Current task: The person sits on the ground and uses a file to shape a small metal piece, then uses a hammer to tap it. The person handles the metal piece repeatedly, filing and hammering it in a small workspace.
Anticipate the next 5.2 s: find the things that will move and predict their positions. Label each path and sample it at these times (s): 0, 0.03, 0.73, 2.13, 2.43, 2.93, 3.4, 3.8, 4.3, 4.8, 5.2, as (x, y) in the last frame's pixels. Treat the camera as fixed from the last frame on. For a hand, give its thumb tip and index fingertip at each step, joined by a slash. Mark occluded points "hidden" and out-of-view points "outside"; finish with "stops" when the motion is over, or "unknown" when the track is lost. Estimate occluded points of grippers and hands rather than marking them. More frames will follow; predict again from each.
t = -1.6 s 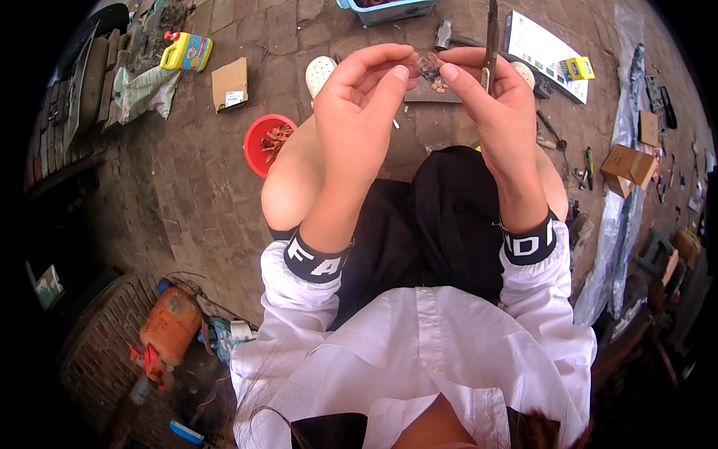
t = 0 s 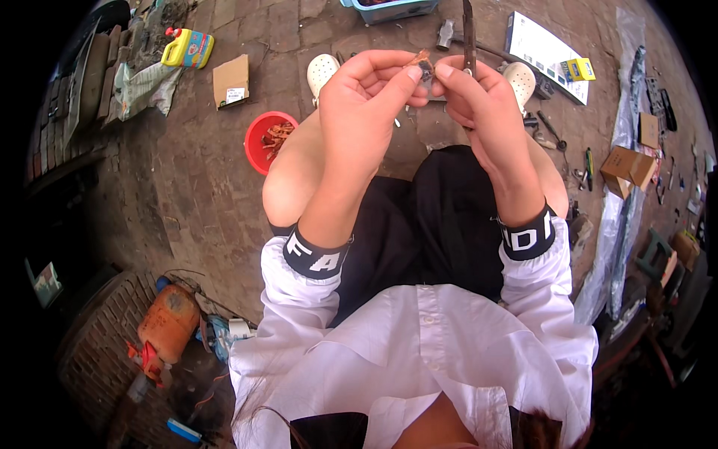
thin flat metal blade tool: (469, 43) (471, 43) (468, 48) (475, 49) (469, 49) (446, 52) (469, 47) (506, 42) (476, 42) (447, 53) (446, 57)
right hand: (443, 69)/(434, 70) (445, 68)/(436, 68) (434, 72)/(437, 67) (432, 74)/(436, 73) (434, 67)/(436, 61) (435, 63)/(441, 55) (436, 54)/(436, 46) (463, 45)/(459, 49) (442, 51)/(437, 58) (430, 67)/(437, 51) (437, 71)/(440, 55)

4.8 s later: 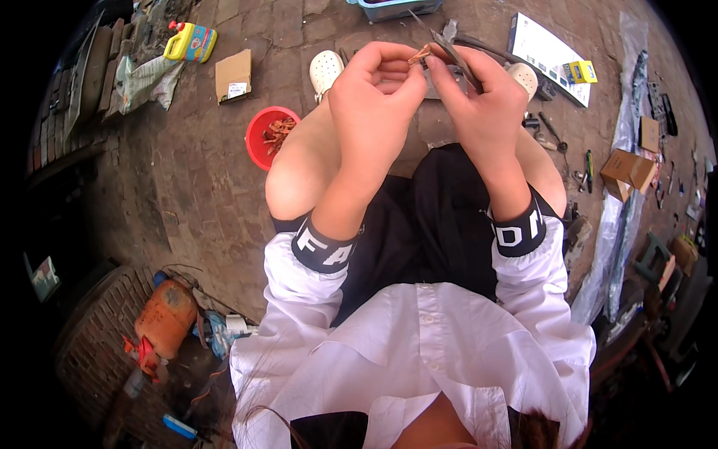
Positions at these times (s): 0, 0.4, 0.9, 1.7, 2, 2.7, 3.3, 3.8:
small copper and metal piece: (421, 56) (431, 60) (426, 53) (431, 59) (429, 56) (426, 50) (431, 51) (363, 32)
thin flat metal blade tool: (451, 51) (450, 55) (462, 56) (468, 48) (469, 49) (468, 42) (473, 43) (409, 58)
left hand: (421, 65)/(416, 54) (428, 71)/(425, 59) (420, 62)/(419, 49) (424, 67)/(424, 53) (422, 64)/(421, 48) (417, 58)/(413, 42) (420, 62)/(415, 44) (373, 40)/(361, 29)
right hand: (434, 63)/(440, 48) (441, 68)/(443, 52) (440, 59)/(441, 43) (441, 66)/(445, 63) (436, 72)/(436, 63) (440, 54)/(435, 59) (454, 52)/(437, 61) (427, 81)/(420, 73)

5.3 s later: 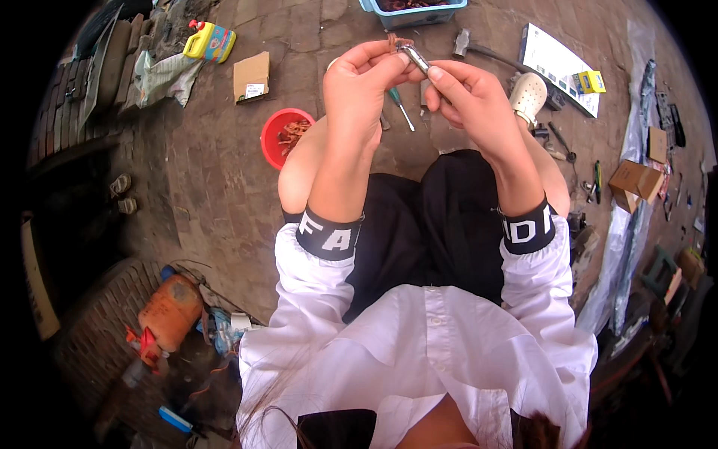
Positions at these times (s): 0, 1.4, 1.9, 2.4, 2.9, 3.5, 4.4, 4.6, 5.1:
small copper and metal piece: (398, 45) (392, 42) (397, 46) (401, 46) (391, 41) (381, 39) (387, 55) (394, 52) (393, 51)
left hand: (402, 54)/(403, 44) (395, 51)/(393, 40) (400, 57)/(399, 44) (404, 58)/(398, 44) (397, 52)/(391, 38) (386, 50)/(382, 37) (382, 59)/(379, 48) (391, 61)/(387, 49) (391, 57)/(386, 45)
right hand: (434, 71)/(413, 74) (435, 84)/(419, 73) (435, 80)/(420, 89) (437, 80)/(426, 87) (439, 86)/(430, 79) (449, 83)/(436, 75) (431, 82)/(432, 76) (432, 79)/(442, 83) (436, 97)/(430, 75)

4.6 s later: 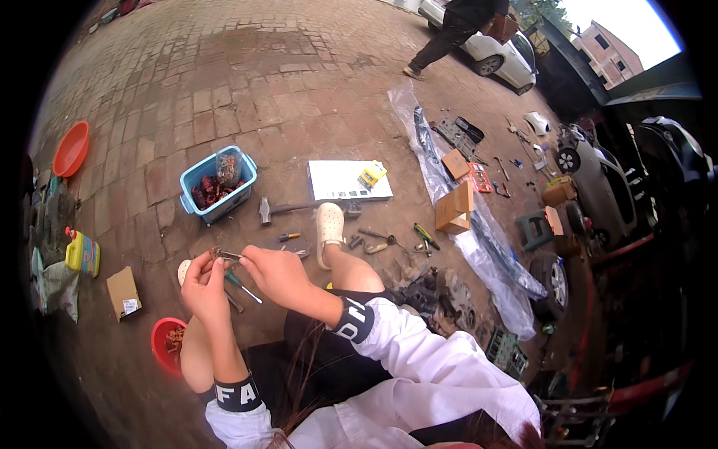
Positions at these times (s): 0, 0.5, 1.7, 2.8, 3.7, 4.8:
small copper and metal piece: (215, 251) (214, 251) (227, 246) (226, 246) (227, 256) (229, 263)
thin flat metal blade tool: (231, 256) (236, 260) (246, 248) (243, 249) (241, 258) (241, 264)
left hand: (216, 259)/(210, 250) (215, 257)/(209, 248) (230, 253)/(225, 242) (232, 254)/(227, 245) (231, 265)/(229, 258) (232, 271)/(230, 265)

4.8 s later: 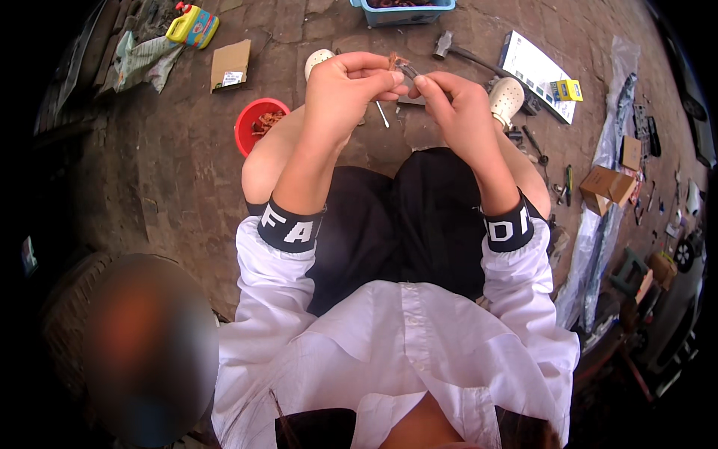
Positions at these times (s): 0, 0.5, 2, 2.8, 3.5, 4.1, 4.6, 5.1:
small copper and metal piece: (397, 63) (403, 59) (407, 49) (417, 62) (386, 44) (385, 46) (392, 34) (395, 48)
thin flat metal blade tool: (411, 73) (413, 69) (459, 68) (456, 63) (410, 64) (411, 66) (420, 58) (465, 56)
left hand: (397, 74)/(396, 66) (399, 68)/(400, 61) (401, 61)/(400, 48) (413, 70)/(413, 55) (387, 54)/(382, 42) (393, 56)/(386, 46) (399, 47)/(392, 38) (400, 55)/(394, 47)
right hand: (418, 80)/(416, 91) (420, 75)/(411, 87) (427, 70)/(430, 75) (436, 56)/(424, 64) (414, 76)/(413, 68) (412, 76)/(414, 67) (414, 61)/(424, 54) (419, 57)/(419, 51)

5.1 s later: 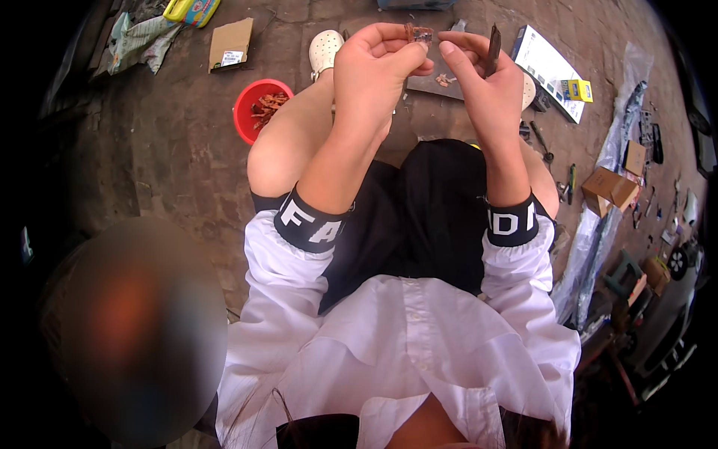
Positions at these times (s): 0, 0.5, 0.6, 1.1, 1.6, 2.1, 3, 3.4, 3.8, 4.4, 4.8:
small copper and metal piece: (418, 35) (420, 30) (412, 19) outside (384, 39) (387, 44) (424, 74) (426, 67) stops
thin flat metal blade tool: (492, 52) (505, 44) (498, 44) (421, 113) (407, 115) stops
small dark green-handled screwdriver: hidden hidden hidden (368, 57) (374, 35) (379, 21) (429, 2) (418, 7) (424, 22) (400, 13) (400, 11)
left hand: (424, 43)/(417, 34) (416, 40)/(411, 30) (404, 30)/(402, 20) outside (379, 39)/(380, 39) (385, 42)/(385, 43) (412, 90)/(421, 80) (411, 90)/(426, 71) stops
right hand: (444, 47)/(443, 41) (475, 37)/(467, 27) (480, 42)/(476, 34) (431, 118)/(423, 110) (392, 78)/(392, 69) (380, 43)/(385, 39) (455, 77)/(463, 73) (448, 64)/(454, 61) (458, 20)/(452, 33) (443, 52)/(440, 65) (449, 54)/(444, 67)

